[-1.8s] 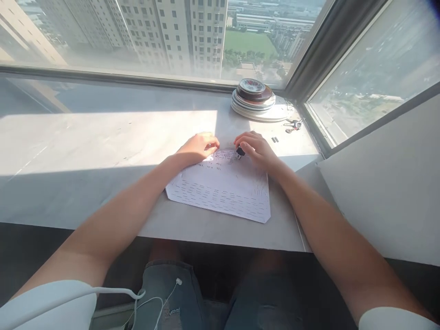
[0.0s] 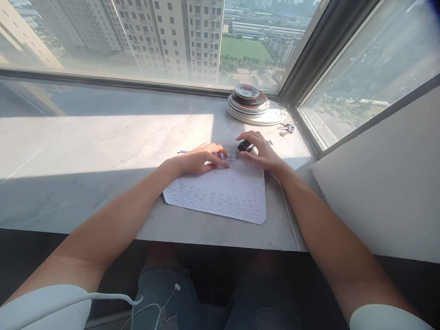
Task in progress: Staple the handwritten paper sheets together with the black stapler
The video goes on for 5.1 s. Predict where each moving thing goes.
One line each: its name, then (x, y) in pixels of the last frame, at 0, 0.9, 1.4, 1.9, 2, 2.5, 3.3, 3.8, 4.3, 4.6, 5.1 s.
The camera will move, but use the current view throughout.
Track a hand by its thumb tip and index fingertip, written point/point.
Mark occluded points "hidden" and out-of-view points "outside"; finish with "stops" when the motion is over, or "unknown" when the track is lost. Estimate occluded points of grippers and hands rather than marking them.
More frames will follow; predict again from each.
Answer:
black stapler: (245, 148) (222, 171) (254, 177) (256, 178) (256, 178) (256, 178) (256, 178) (256, 178) (256, 178) (256, 178) (234, 158)
handwritten paper sheets: (217, 188) (216, 188) (251, 188) (258, 185) (258, 185) (251, 187) (196, 191) (225, 184) stops
staple strips: (270, 142) (270, 142) (270, 142) (270, 142) (270, 142) (260, 144) (188, 139) stops
left hand: (218, 165)/(230, 171) (198, 134)/(206, 140) (196, 133)/(202, 136) (195, 132)/(200, 135) (195, 132)/(200, 135) (193, 132)/(199, 133) (169, 124)/(174, 128) (171, 126)/(176, 128) (196, 133)/(200, 140) (209, 159)/(209, 165) (217, 156)/(216, 155)
right hand: (239, 152)/(236, 142) (218, 174)/(229, 170) (254, 179)/(261, 174) (285, 149)/(286, 150) (287, 149)/(287, 150) (264, 149)/(257, 146) (199, 145)/(188, 140) (219, 146)/(208, 141) (247, 148)/(237, 142) (242, 143)/(235, 146) (227, 159)/(237, 152)

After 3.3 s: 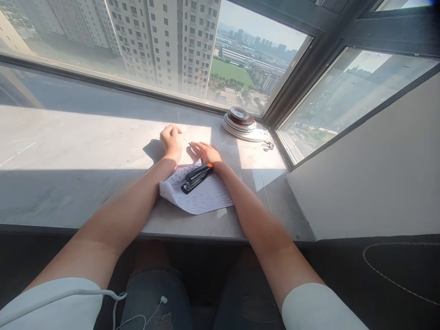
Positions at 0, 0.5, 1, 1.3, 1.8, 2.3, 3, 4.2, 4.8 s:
black stapler: (197, 178) (197, 178) (197, 178) (197, 178) (236, 163) (234, 165) (234, 168) (232, 156) (235, 152)
handwritten paper sheets: (198, 192) (225, 186) stops
left hand: (175, 131)/(180, 135) (176, 133)/(182, 136) (201, 142)/(204, 148) (209, 165)/(209, 169) (216, 163)/(215, 161) (219, 168)/(218, 158) (224, 166)/(222, 159) (206, 127)/(217, 149) (215, 147)/(216, 147)
right hand: (198, 152)/(189, 147) (216, 154)/(207, 149) (239, 158)/(231, 153) (238, 153)/(232, 156) (225, 166)/(233, 161) (234, 145)/(231, 158) (234, 150)/(233, 158) (234, 151)/(227, 148) (235, 151)/(232, 147)

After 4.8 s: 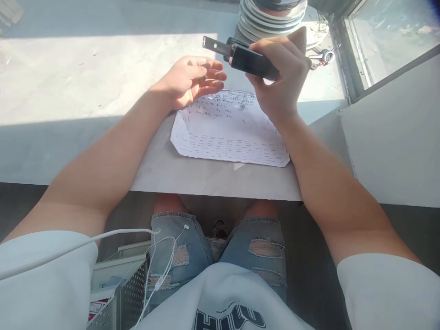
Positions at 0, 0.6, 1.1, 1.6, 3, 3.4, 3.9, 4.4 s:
black stapler: (249, 60) (235, 103) stops
left hand: (216, 65)/(219, 66) (227, 75)/(227, 69) (230, 82)/(230, 70) (230, 88)/(231, 69) (226, 86)/(230, 68) (228, 81)/(229, 69) (192, 58)/(199, 50) (203, 81)/(204, 74)
right hand: (251, 62)/(245, 57) (235, 108)/(236, 95) (238, 97)/(230, 94) (237, 99)/(227, 101) (237, 94)/(227, 96) (239, 91)/(230, 87) unknown

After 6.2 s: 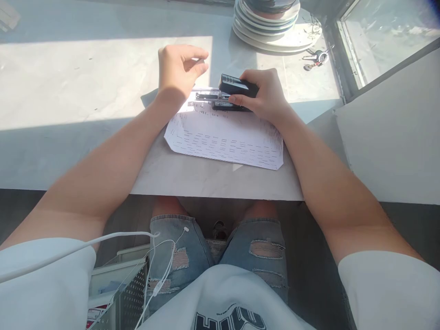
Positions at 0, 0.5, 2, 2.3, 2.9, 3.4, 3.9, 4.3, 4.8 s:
staple strips: (201, 60) (204, 61) (216, 90) (216, 91) (217, 90) (217, 91) (219, 81) (219, 88) (217, 92)
left hand: (208, 69)/(212, 57) (220, 69)/(216, 53) (220, 96)/(224, 90) (220, 97)/(221, 92) (218, 96)/(219, 93) (221, 97)/(220, 92) (224, 85)/(224, 77) (225, 93)/(224, 85) (216, 97)/(224, 90)

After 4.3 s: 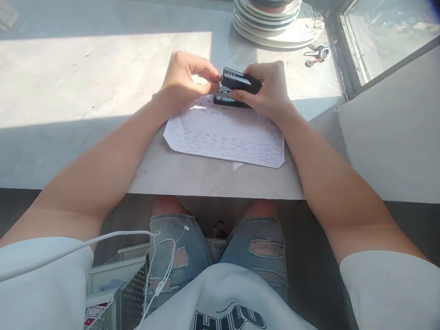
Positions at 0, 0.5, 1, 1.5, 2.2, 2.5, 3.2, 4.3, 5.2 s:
black stapler: (237, 86) (237, 86) (237, 86) (238, 85) (247, 75) (242, 86) (234, 93) hidden (269, 104)
handwritten paper sheets: (225, 130) (225, 130) (225, 130) (225, 130) (225, 130) (225, 130) (225, 130) (225, 130) (259, 132)
left hand: (224, 90)/(222, 82) (215, 94)/(223, 86) (217, 97)/(218, 91) (218, 95)/(217, 91) (219, 69)/(222, 70) (224, 99)/(224, 75) (220, 101)/(221, 91) (212, 62)/(185, 76) (208, 65)/(188, 67)
right hand: (225, 95)/(242, 92) (225, 94)/(241, 92) (225, 96)/(249, 91) (226, 94)/(250, 91) (245, 77)/(266, 85) (235, 96)/(244, 89) (225, 105)/(240, 95) unknown

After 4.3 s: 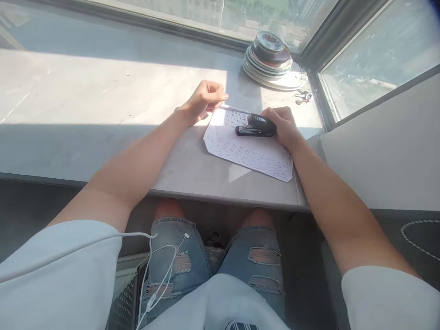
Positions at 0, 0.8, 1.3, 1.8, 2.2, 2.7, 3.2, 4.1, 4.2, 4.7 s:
black stapler: hidden (274, 129) (254, 126) (254, 126) (250, 120) (255, 121) (264, 106) (264, 113) (263, 115) (263, 117)
handwritten paper sheets: (247, 144) (268, 148) (251, 145) (247, 143) (243, 142) (246, 142) stops
left hand: (235, 96)/(212, 102) (230, 96)/(214, 96) (230, 91)/(216, 98) (235, 88)/(224, 99) (231, 117)/(234, 112) (232, 115)/(237, 121) (234, 113)/(236, 114) stops

